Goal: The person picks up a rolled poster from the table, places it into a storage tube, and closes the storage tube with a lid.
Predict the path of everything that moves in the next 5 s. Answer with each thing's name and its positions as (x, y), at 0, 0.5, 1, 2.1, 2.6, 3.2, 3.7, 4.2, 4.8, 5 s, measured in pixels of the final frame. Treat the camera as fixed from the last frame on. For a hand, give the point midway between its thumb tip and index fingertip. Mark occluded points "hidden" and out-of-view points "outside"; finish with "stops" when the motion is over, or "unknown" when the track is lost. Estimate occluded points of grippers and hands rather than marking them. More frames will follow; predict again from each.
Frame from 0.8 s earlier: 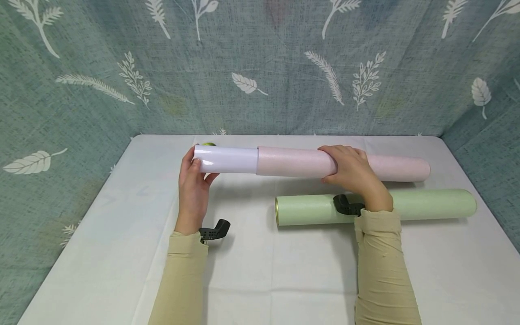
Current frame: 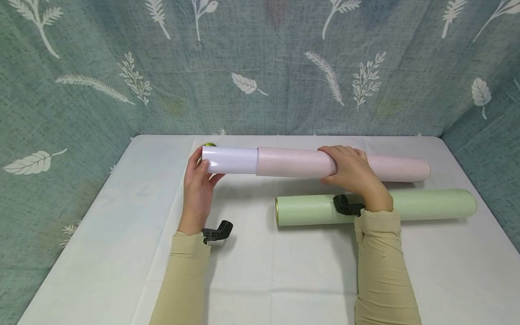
rolled white poster: (230, 161) (234, 161) (237, 161) (242, 162) (244, 162) (245, 163) stops
left hand: (198, 154) (203, 155) (208, 156) (219, 158) (222, 159) (225, 160) (226, 161) (228, 161) stops

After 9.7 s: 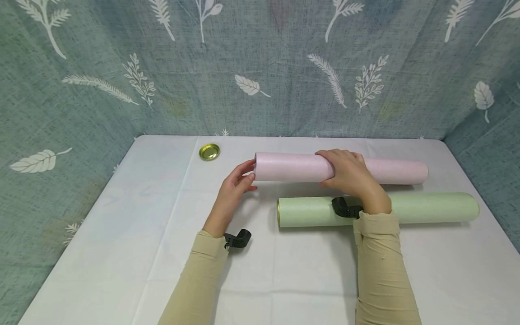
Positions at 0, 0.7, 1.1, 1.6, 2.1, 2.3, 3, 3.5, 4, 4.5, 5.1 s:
gold metal lid: (210, 152) (210, 152) (210, 152) (209, 150) (209, 150) (208, 151) (215, 164) (222, 147) (238, 163) (249, 153) (254, 158)
left hand: (246, 168) (235, 165) (211, 162) (205, 148) (198, 149) (200, 148) (211, 172) (214, 149) (231, 156) (240, 153) (247, 160)

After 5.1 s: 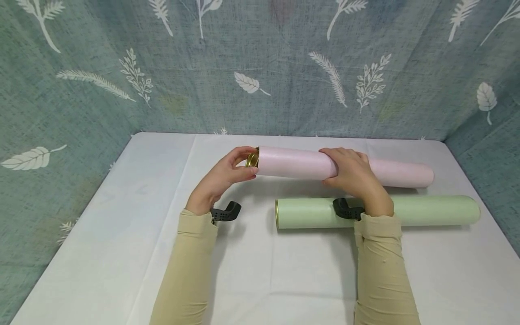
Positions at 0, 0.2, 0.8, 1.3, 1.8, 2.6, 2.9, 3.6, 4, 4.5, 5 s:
pink storage tube: (345, 168) (346, 168) (345, 167) (345, 168) (343, 169) (344, 167) (344, 167) (345, 169) (343, 170) (341, 176) (338, 177)
gold metal lid: (253, 160) (254, 159) (257, 159) (255, 160) (254, 163) (255, 158) (256, 157) (256, 160) (254, 163) (251, 170) (248, 173)
left hand: (247, 160) (245, 155) (246, 159) (247, 157) (245, 161) (259, 152) (260, 151) (255, 147) (257, 152) (255, 163) (252, 167)

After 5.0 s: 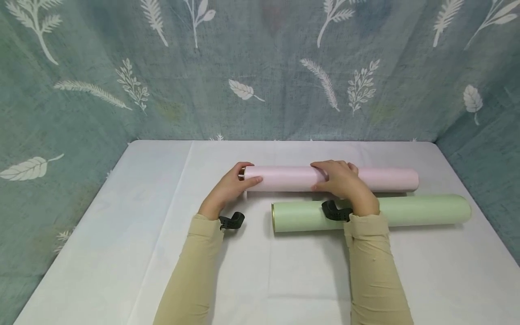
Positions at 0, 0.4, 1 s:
pink storage tube: (331, 179) (330, 180) (319, 174)
right hand: (302, 176) (305, 174) (312, 168)

